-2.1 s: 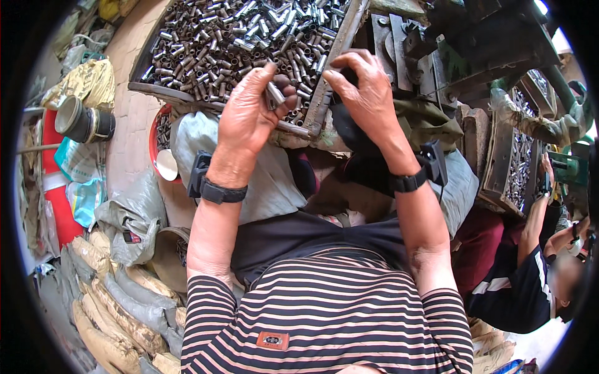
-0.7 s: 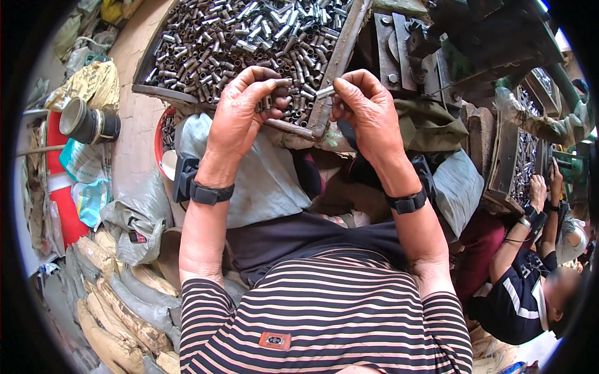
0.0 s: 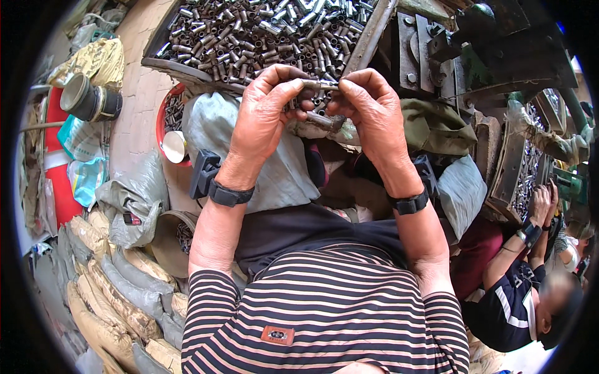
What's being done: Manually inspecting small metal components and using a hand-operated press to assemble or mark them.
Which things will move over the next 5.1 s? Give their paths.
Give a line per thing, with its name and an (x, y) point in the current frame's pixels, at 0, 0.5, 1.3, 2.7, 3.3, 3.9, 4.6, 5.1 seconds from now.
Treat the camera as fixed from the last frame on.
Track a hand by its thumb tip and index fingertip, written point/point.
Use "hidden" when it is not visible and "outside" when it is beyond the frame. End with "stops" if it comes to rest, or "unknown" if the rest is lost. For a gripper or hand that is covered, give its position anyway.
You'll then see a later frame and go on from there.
short shiny metal sleeve: (328, 85) (323, 109) (317, 113) hidden hidden hidden hidden hidden
short dark metal tube: (311, 84) (308, 111) (304, 114) hidden hidden hidden hidden hidden
short shiny metal sleeve: hidden hidden hidden hidden hidden (320, 61) (321, 96) (330, 83)
short dark metal tube: hidden hidden hidden hidden hidden (284, 68) (314, 82) (311, 83)
left hand: (297, 82)/(303, 75) (297, 113)/(301, 108) (294, 115)/(297, 108) (256, 54)/(259, 55) (265, 56)/(262, 48) (276, 71)/(280, 64) (298, 75)/(302, 71) (295, 77)/(298, 74)
right hand: (347, 82)/(346, 83) (339, 106)/(340, 108) (333, 109)/(335, 111) (302, 63)/(308, 57) (294, 61)/(301, 54) (338, 59)/(333, 58) (329, 104)/(317, 86) (346, 77)/(344, 80)

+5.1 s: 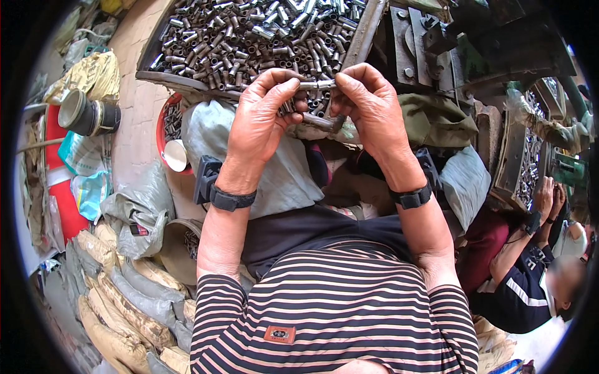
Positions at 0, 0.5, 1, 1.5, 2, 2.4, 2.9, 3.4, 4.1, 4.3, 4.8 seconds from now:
short shiny metal sleeve: (327, 84) (325, 89) (331, 90) (385, 99) (405, 105) (424, 109) (428, 77) (417, 33) (417, 31) (417, 31) hidden
short dark metal tube: (307, 85) (307, 87) (319, 90) (374, 98) (399, 101) (419, 106) (420, 73) (409, 32) (409, 28) (410, 27) hidden
cloth-wrapped press handwheel handle: (543, 126) (543, 126) (543, 126) (543, 126) (543, 126) (543, 126) (543, 126) (554, 129) (547, 125) (555, 130) (553, 128)
left hand: (291, 81)/(294, 76) (290, 80)/(294, 78) (312, 86)/(316, 81) (367, 91)/(368, 90) (398, 91)/(395, 95) (418, 98)/(414, 101) (418, 71)/(416, 71) (406, 30)/(404, 31) (419, 27)/(410, 24) (412, 21)/(407, 24) (422, 30)/(417, 30)
right hand: (342, 77)/(341, 80) (335, 90)/(336, 88) (350, 88)/(346, 92) (397, 83)/(387, 102) (414, 101)/(408, 114) (434, 104)/(425, 118) (538, 142)/(536, 137) (572, 134)/(567, 126) (550, 111)/(551, 112) (561, 113)/(562, 113) (560, 110)/(561, 111)

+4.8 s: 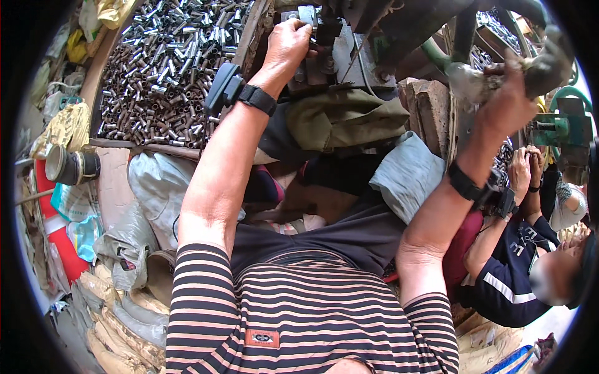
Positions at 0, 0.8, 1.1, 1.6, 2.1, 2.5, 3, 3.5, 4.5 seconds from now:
cloth-wrapped press handwheel handle: (501, 80) (502, 83) (487, 74) (507, 83) (490, 78) (487, 83) stops
left hand: (311, 26)/(311, 27) (308, 26)/(308, 29) (306, 23)/(296, 25) (296, 22)/(299, 23) (310, 24)/(303, 26) (186, 94)/(182, 89) (175, 111)/(169, 104) (138, 119)/(143, 117) (146, 129)/(150, 124)
right hand: (503, 52)/(505, 54) (507, 50)/(510, 49) (484, 57)/(490, 58) (517, 47)/(516, 44) (488, 54)/(493, 52) (518, 102)/(517, 100) (270, 97)/(280, 98) (187, 120)/(186, 115) (190, 123)/(191, 114)

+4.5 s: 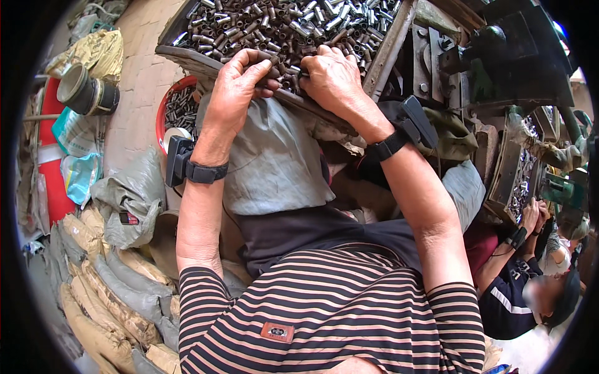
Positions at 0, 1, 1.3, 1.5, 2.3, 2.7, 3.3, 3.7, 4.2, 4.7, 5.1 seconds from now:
short shiny metal sleeve: hidden (334, 64) (335, 79) (343, 82) (353, 102) (321, 84) hidden hidden hidden hidden hidden
short dark metal tube: (272, 62) (288, 65) (319, 76) (329, 77) (344, 100) (315, 74) hidden hidden hidden hidden hidden
short metal sleeve: hidden (339, 69) (353, 72) (361, 76) (371, 93) (356, 87) (335, 92) (359, 74) (392, 51) hidden hidden
short dark metal tube: hidden hidden hidden hidden hidden hidden hidden hidden hidden (269, 64) (295, 74)
left hand: (266, 62)/(270, 58) (279, 63)/(283, 59) (307, 66)/(310, 67) (319, 69)/(321, 68) (339, 99)/(339, 90) (310, 62)/(325, 72) (325, 82)/(325, 86) (264, 69)/(266, 72) (283, 79)/(273, 73) (257, 64)/(259, 58) (283, 70)/(291, 66)
right hand: (305, 80)/(309, 71) (339, 73)/(345, 61) (347, 83)/(346, 79) (353, 87)/(352, 85) (368, 99)/(367, 99) (351, 97)/(347, 99) (346, 97)/(342, 97) (366, 80)/(369, 78) (416, 47)/(405, 43) (372, 70)/(376, 66) (349, 66)/(354, 56)

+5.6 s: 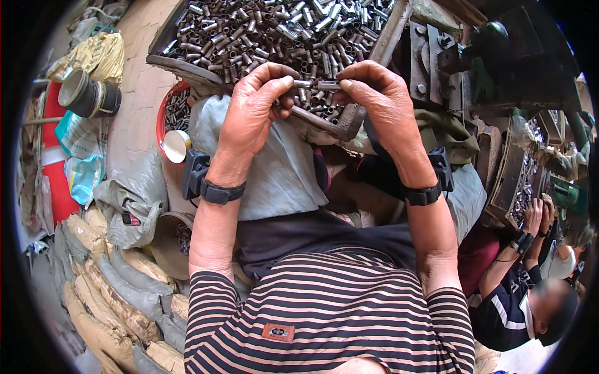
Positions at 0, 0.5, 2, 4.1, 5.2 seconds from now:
short dark metal tube: (300, 83) (320, 89) (320, 89) hidden hidden
short metal sleeve: (328, 86) (339, 94) (334, 90) hidden hidden
short metal sleeve: hidden hidden hidden (335, 82) (325, 96)
left hand: (285, 79)/(293, 73) (306, 79)/(312, 79) (308, 83)/(310, 80) (280, 69)/(283, 74) (298, 91)/(303, 87)
right hand: (345, 83)/(339, 79) (355, 98)/(350, 88) (351, 92)/(354, 91) (342, 93)/(346, 87) (340, 102)/(340, 97)

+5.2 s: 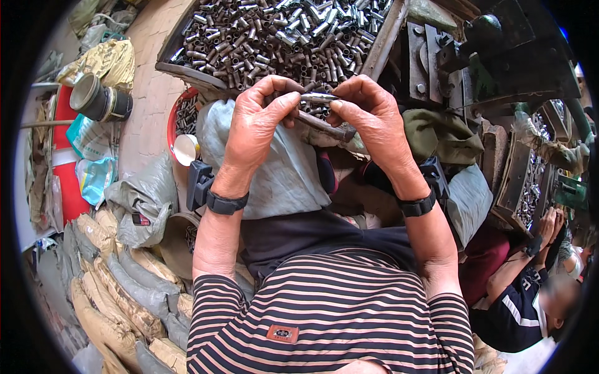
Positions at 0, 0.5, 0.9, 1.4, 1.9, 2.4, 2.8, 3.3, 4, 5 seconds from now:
short metal sleeve: (321, 97) (303, 114) hidden hidden hidden hidden hidden hidden hidden hidden
short dark metal tube: hidden hidden hidden hidden hidden (272, 70) (278, 71) (310, 80) (286, 76) (296, 87)
left hand: (295, 93)/(300, 89) (288, 98)/(301, 98) (246, 76)/(249, 77) (253, 75)/(246, 72) (249, 71)/(249, 67) (264, 74)/(271, 60) (271, 74)/(273, 68) (296, 77)/(302, 74) (272, 74)/(276, 69) (285, 83)/(289, 79)
right hand: (335, 103)/(336, 98) (320, 115)/(317, 114) (289, 74)/(290, 59) (271, 74)/(265, 50) (317, 91)/(311, 70) (325, 99)/(326, 81) (312, 69)/(313, 57) (326, 81)/(321, 64) (333, 96)/(335, 88) (334, 104)/(334, 96)

